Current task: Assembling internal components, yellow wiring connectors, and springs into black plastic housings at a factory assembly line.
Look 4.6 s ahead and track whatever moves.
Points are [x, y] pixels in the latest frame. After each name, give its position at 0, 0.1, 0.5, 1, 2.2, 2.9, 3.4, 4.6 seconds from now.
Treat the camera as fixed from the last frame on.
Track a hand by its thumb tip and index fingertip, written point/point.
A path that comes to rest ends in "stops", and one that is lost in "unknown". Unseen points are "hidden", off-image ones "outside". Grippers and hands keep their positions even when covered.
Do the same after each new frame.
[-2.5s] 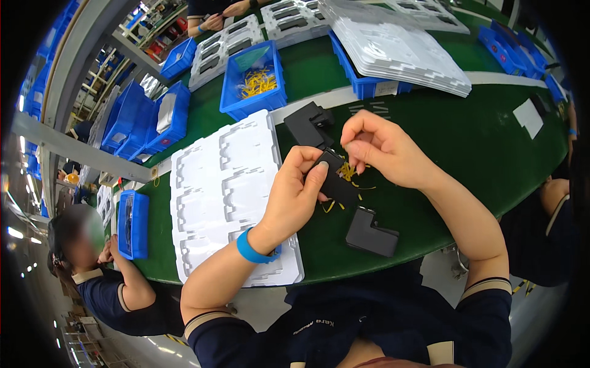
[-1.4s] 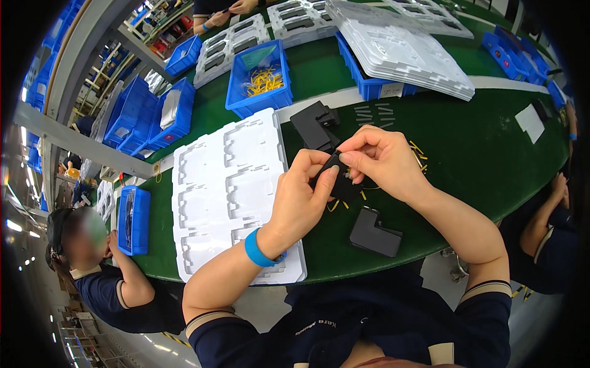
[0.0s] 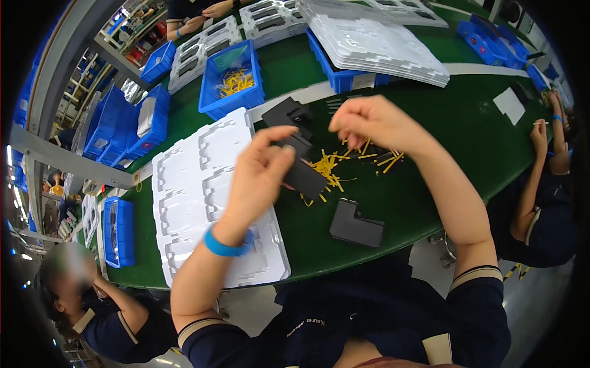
black L-shaped plastic housing: [301, 171] [273, 162] [215, 150] [220, 143] stops
black L-shaped plastic housing: [354, 225] [354, 225] [354, 225] [354, 225] [341, 199] [319, 180] [318, 182] [319, 174]
small yellow-backed black strip: hidden hidden hidden [355, 131] [344, 142] [327, 157] [327, 154] [319, 148]
left hand: [289, 150]/[293, 130] [263, 145]/[272, 123] [214, 135]/[211, 131] [218, 132]/[212, 127] [330, 194]/[328, 175] [318, 169]/[317, 165] [313, 168]/[312, 168] [319, 169]/[310, 160]
right hand: [341, 128]/[343, 132] [371, 129]/[373, 128] [365, 132]/[361, 129] [363, 134]/[360, 127] [360, 149]/[355, 143] [341, 160]/[335, 152] [337, 151]/[338, 147] [324, 151]/[320, 149]

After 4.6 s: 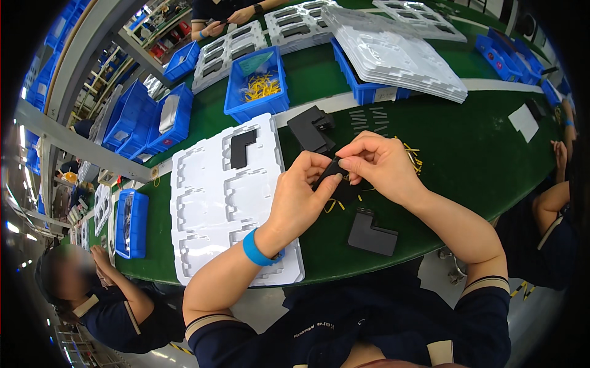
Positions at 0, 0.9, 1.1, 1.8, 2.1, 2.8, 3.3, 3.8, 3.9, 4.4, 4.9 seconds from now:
black L-shaped plastic housing: [337, 182] [336, 187] [337, 187] [338, 189] [332, 186] [272, 149] [187, 170] stops
small yellow-backed black strip: hidden hidden hidden hidden hidden hidden [376, 163] [352, 166] [351, 169] [347, 169] [343, 172]
left hand: [336, 177]/[329, 169] [330, 172]/[329, 150] [331, 173]/[328, 152] [335, 178]/[331, 152] [326, 169]/[326, 145] [251, 127]/[253, 111] [185, 160]/[180, 156] [246, 158]/[242, 152] [302, 175]/[301, 165] [334, 182]/[332, 181] [335, 180]/[332, 178]
right hand: [343, 161]/[339, 159] [346, 143]/[347, 163] [343, 148]/[346, 164] [340, 159]/[346, 166] [346, 156]/[343, 161] [370, 164]/[370, 157] [388, 162]/[389, 155] [362, 167]/[359, 162] [359, 170]/[357, 166] stops

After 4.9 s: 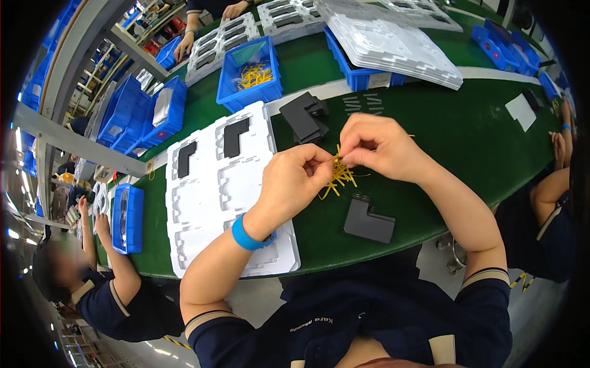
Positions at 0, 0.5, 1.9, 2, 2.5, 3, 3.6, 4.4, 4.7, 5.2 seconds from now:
black L-shaped plastic housing: [366, 222] [366, 219] [334, 173] [333, 173] [333, 174] [329, 168] [327, 173] [228, 162] [184, 201] [185, 199]
small yellow-backed black strip: [337, 156] [348, 127] [333, 145] [334, 145] hidden hidden hidden hidden hidden hidden
left hand: [330, 165]/[327, 163] [349, 228]/[356, 194] [331, 165]/[327, 144] [331, 166]/[328, 145] [331, 161]/[322, 139] [321, 153]/[318, 132] [324, 161]/[316, 135] [216, 152]/[220, 124] [180, 186]/[177, 179] [176, 177]/[171, 176]
right hand: [351, 154]/[351, 152] [352, 133]/[346, 125] [338, 149]/[339, 150] [337, 149]/[340, 151] [335, 143]/[337, 149] [339, 137]/[330, 142] [335, 142]/[334, 149] [379, 159]/[382, 150] [384, 154]/[387, 151] [375, 133]/[363, 126]

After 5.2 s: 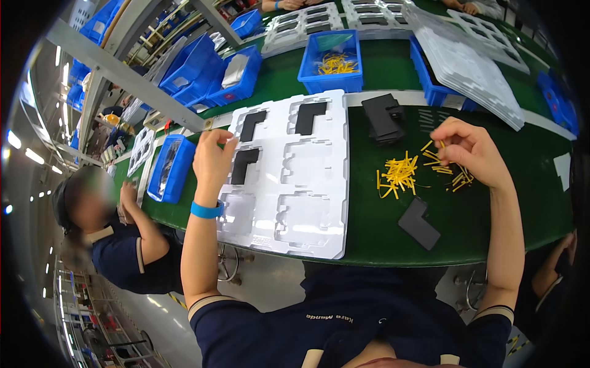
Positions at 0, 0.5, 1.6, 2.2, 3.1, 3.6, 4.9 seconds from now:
black L-shaped plastic housing: [418, 225] [418, 225] [418, 225] [414, 171] [409, 173] [406, 174] [235, 210]
small yellow-backed black strip: [442, 146] [413, 161] [431, 133] [425, 143] [409, 148] hidden hidden
left hand: [237, 141]/[233, 138] [400, 165]/[397, 160] [400, 205]/[405, 185] [403, 163]/[401, 157] [403, 161]/[399, 149] [399, 157]/[401, 141] [236, 198]/[230, 195]
right hand: [444, 151]/[435, 141] [419, 165]/[414, 153] [432, 143]/[429, 132] [427, 146]/[425, 142] [413, 151]/[410, 153] [417, 142]/[414, 157] [442, 154]/[444, 151]

